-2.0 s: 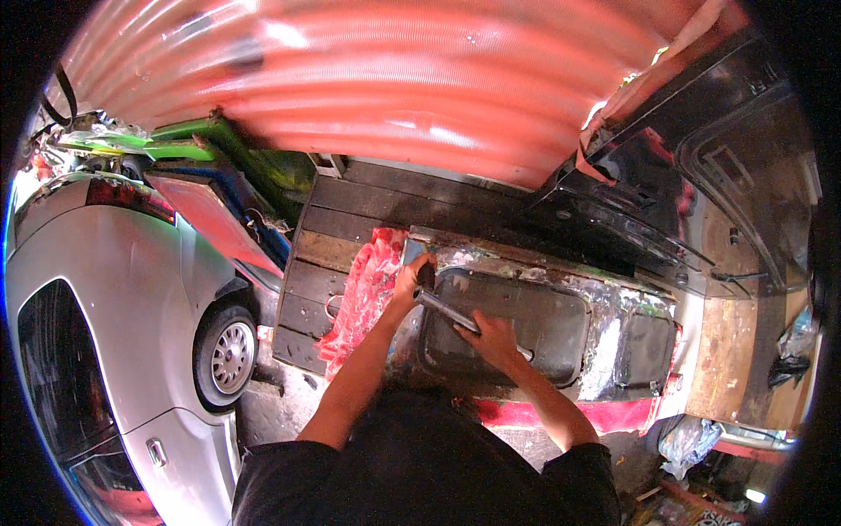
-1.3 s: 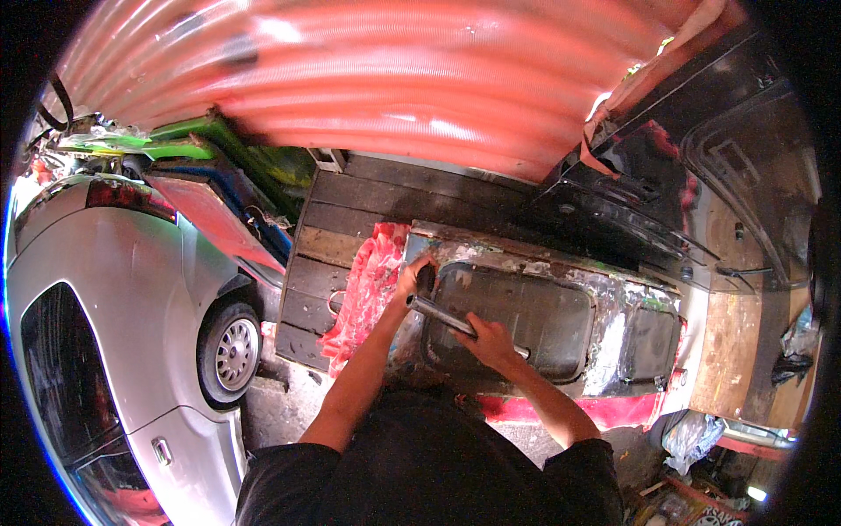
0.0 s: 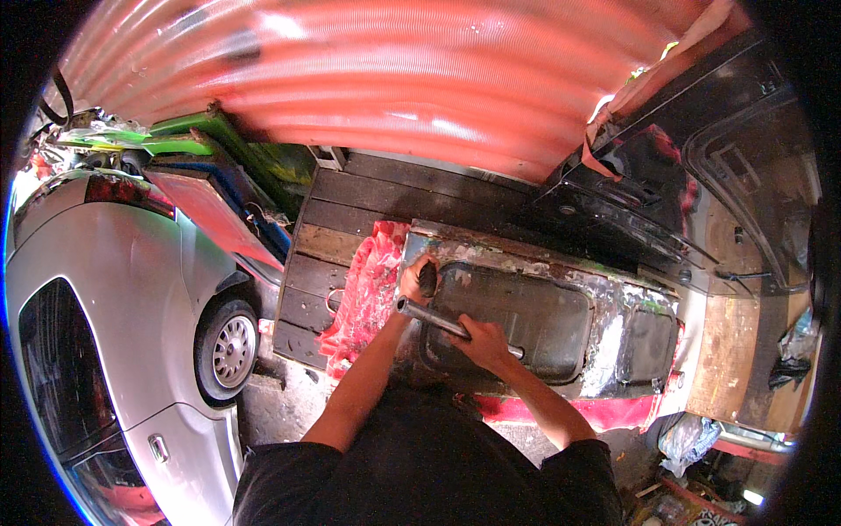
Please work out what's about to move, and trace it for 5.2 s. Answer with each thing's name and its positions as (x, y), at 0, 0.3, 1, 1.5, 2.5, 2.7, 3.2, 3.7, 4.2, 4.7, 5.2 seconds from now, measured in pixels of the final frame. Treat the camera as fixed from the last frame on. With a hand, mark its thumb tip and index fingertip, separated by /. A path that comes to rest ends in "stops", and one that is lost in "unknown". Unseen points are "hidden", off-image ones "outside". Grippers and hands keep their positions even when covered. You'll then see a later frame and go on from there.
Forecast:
silver metal pipe: (457, 329) (460, 326) (468, 324) (462, 329) (466, 316) (465, 303) (462, 328) (460, 322) (467, 326) (471, 312) (482, 312)
black-handled chisel scraper: (427, 279) (428, 276) (423, 261) (426, 275) (429, 261) (425, 257) (423, 283) (426, 270) stops
left hand: (438, 276)/(435, 269) (439, 273)/(435, 267) (436, 261)/(433, 253) (437, 272)/(434, 264) (439, 264)/(436, 257) (439, 264)/(435, 255) (434, 293)/(430, 281) (437, 266)/(432, 260) (439, 265)/(432, 261) (438, 263)/(431, 259) (432, 263)/(425, 259)
right hand: (447, 338)/(462, 326) (449, 333)/(464, 321) (457, 333)/(471, 320) (452, 338)/(466, 326) (455, 326)/(471, 311) (452, 314)/(470, 305) (454, 338)/(470, 329) (448, 333)/(462, 321) (454, 327)/(469, 312) (458, 319)/(474, 307) (469, 320)/(484, 308)

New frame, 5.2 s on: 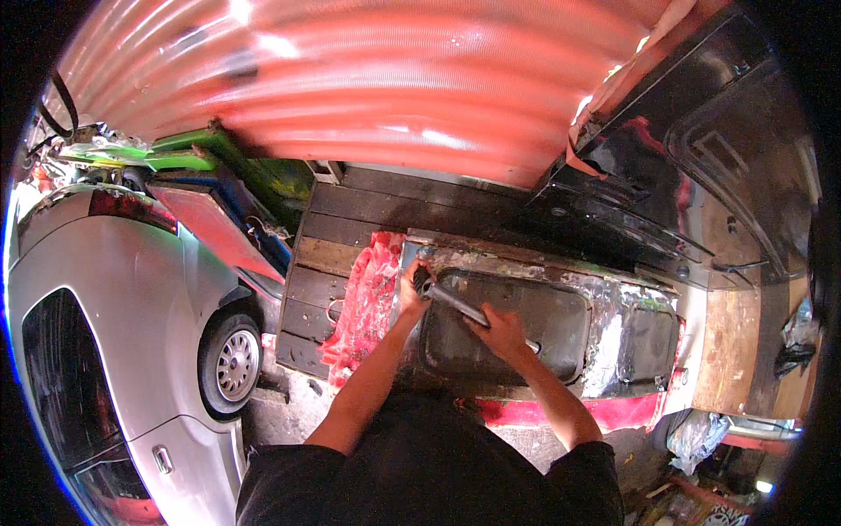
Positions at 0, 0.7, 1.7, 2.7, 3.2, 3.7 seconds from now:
silver metal pipe: (480, 317) (464, 328) (459, 332) (463, 335) (467, 318) (455, 338)
right hand: (467, 325)/(482, 313) (455, 332)/(468, 318) (450, 343)/(463, 330) (456, 347)/(466, 332) (457, 329)/(471, 317) (449, 349)/(459, 334)

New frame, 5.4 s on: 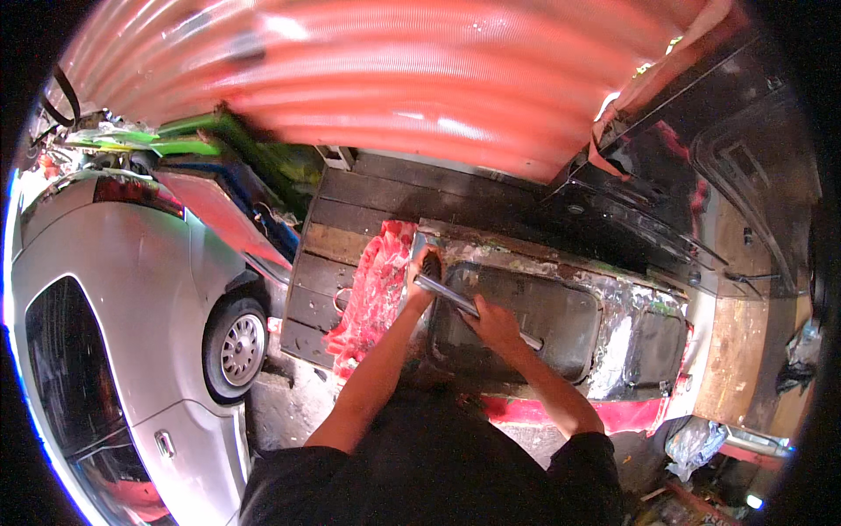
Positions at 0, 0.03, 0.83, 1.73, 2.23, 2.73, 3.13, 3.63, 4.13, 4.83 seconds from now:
silver metal pipe: (477, 312) (476, 316) (466, 325) (501, 309) (510, 315) (510, 308) (504, 273) (494, 280) (510, 289) (519, 261)
black-handled chisel scraper: (431, 266) (429, 264) (426, 279) (458, 260) (465, 245) (456, 225) (459, 225) (460, 228) (464, 232) (457, 217)
left hand: (444, 265)/(438, 259) (443, 262)/(437, 255) (443, 285)/(437, 276) (449, 273)/(454, 245) (465, 257)/(463, 232) (470, 235)/(454, 216) (467, 238)/(456, 217) (465, 239)/(454, 219) (471, 243)/(460, 222) (467, 228)/(450, 211)
right hand: (461, 322)/(476, 311) (461, 321)/(477, 310) (458, 336)/(475, 331) (489, 307)/(495, 318) (499, 309)/(503, 322) (500, 302)/(503, 311) (496, 272)/(500, 275) (494, 272)/(496, 272) (516, 276)/(508, 281) (524, 248)/(516, 255)

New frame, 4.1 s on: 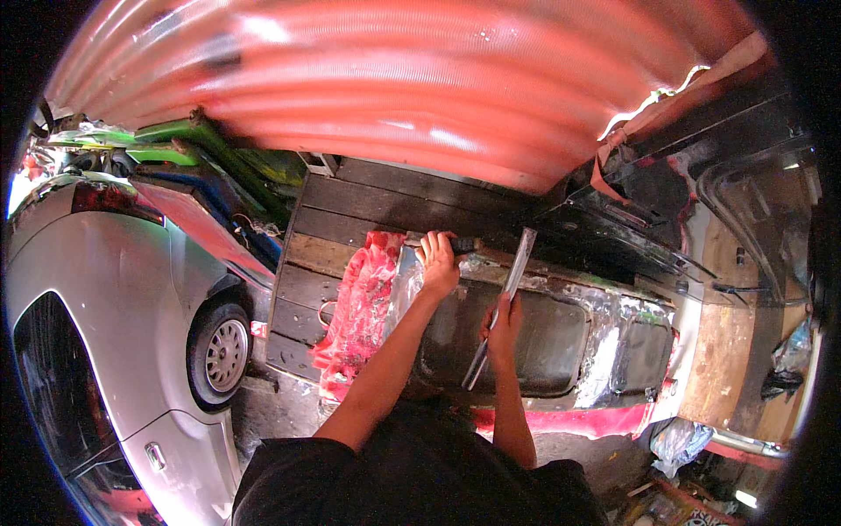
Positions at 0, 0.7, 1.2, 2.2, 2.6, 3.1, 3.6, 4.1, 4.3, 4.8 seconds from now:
silver metal pipe: (501, 306) (510, 279) (494, 284) (507, 283) (494, 293) (493, 301) (495, 306) (486, 287) (509, 278) (515, 280)
black-handled chisel scraper: (453, 245) (446, 229) (449, 229) (446, 236) (447, 228) (444, 225) (444, 224) (445, 228) (447, 232) (448, 238)
left hand: (460, 255)/(449, 235) (456, 240)/(439, 223) (456, 241)/(439, 224) (454, 246)/(440, 227) (458, 236)/(440, 220) (450, 239)/(442, 217) (449, 236)/(443, 216) (449, 240)/(442, 219) (450, 242)/(443, 222) (450, 250)/(446, 229)
right hand: (507, 294)/(499, 297) (516, 266)/(508, 272) (492, 268)/(492, 273) (506, 270)/(499, 278) (486, 292)/(497, 277) (492, 295)/(497, 280) (502, 295)/(500, 282) (485, 281)/(496, 261) (504, 276)/(515, 258) (512, 279)/(522, 263)

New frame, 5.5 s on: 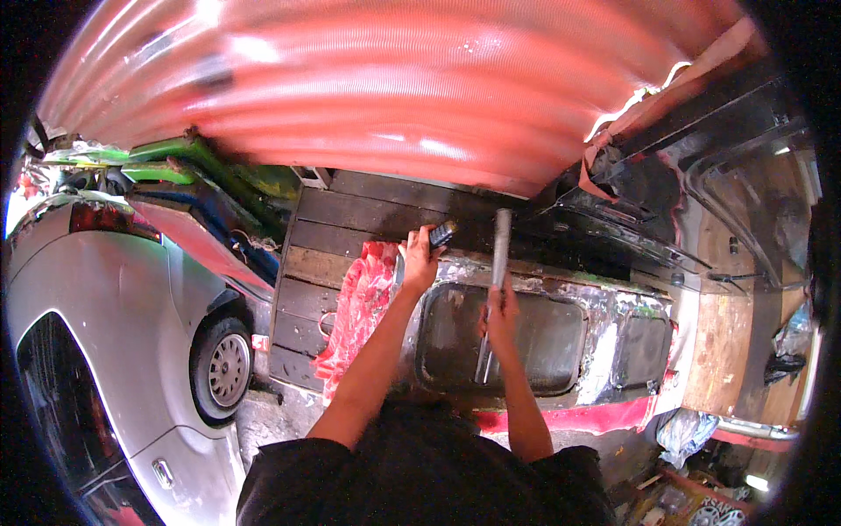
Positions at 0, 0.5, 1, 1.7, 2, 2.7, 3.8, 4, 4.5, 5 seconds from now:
silver metal pipe: (495, 292) (496, 289) (494, 308) (503, 336) (506, 342) (495, 327) (527, 330) (521, 333) (513, 335) (506, 336)
black-handled chisel scraper: (436, 237) (419, 241) (394, 261) (434, 267) (443, 262) (452, 270) (438, 268) (450, 268) (456, 274) (458, 273)
left hand: (442, 249)/(434, 229) (424, 251)/(416, 231) (409, 263)/(390, 247) (456, 274)/(445, 258) (461, 272)/(456, 255) (454, 275)/(463, 256) (455, 276)/(452, 259) (461, 276)/(463, 260) (464, 280)/(469, 265) (464, 278)/(470, 263)
right hand: (493, 289)/(503, 271) (495, 284)/(504, 266) (493, 305)/(501, 288) (503, 333)/(509, 318) (505, 340)/(514, 323) (488, 335)/(504, 306) (519, 336)/(534, 320) (514, 339)/(527, 322) (506, 344)/(518, 326) (499, 344)/(513, 323)

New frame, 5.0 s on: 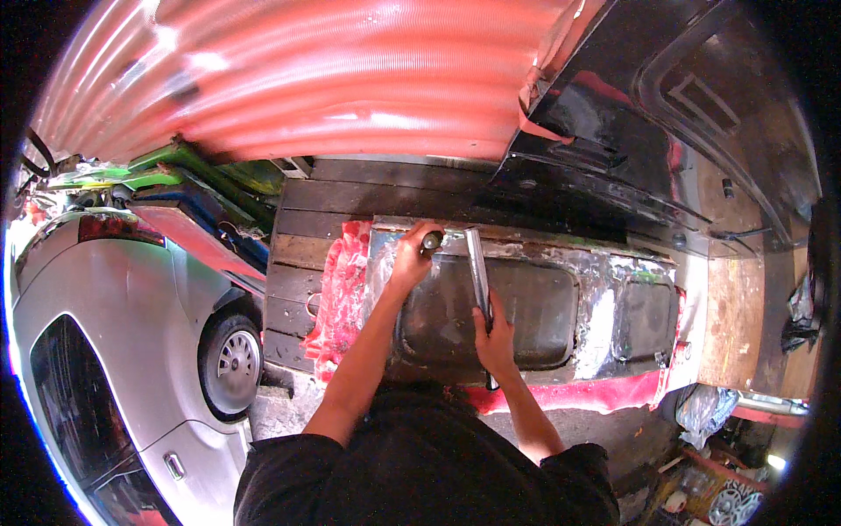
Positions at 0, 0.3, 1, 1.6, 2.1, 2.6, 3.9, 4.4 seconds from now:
silver metal pipe: (484, 302) (473, 292) (469, 294) (513, 297) (499, 305) (478, 291) (500, 301) (506, 285)
black-handled chisel scraper: (430, 242) (431, 242) (433, 244) (407, 229) (439, 237) (441, 238) (446, 237) (453, 239)
left hand: (438, 247)/(440, 230) (433, 248)/(440, 231) (436, 249)/(446, 231) (425, 240)/(419, 222) (443, 245)/(450, 227) (441, 248)/(450, 227) (447, 246)/(457, 228) (449, 249)/(462, 230)
right hand: (475, 312)/(491, 289) (467, 308)/(482, 280) (461, 309)/(475, 291) (501, 303)/(513, 295) (490, 313)/(503, 303) (471, 301)/(483, 284) (490, 315)/(505, 303) (494, 295)/(508, 284)

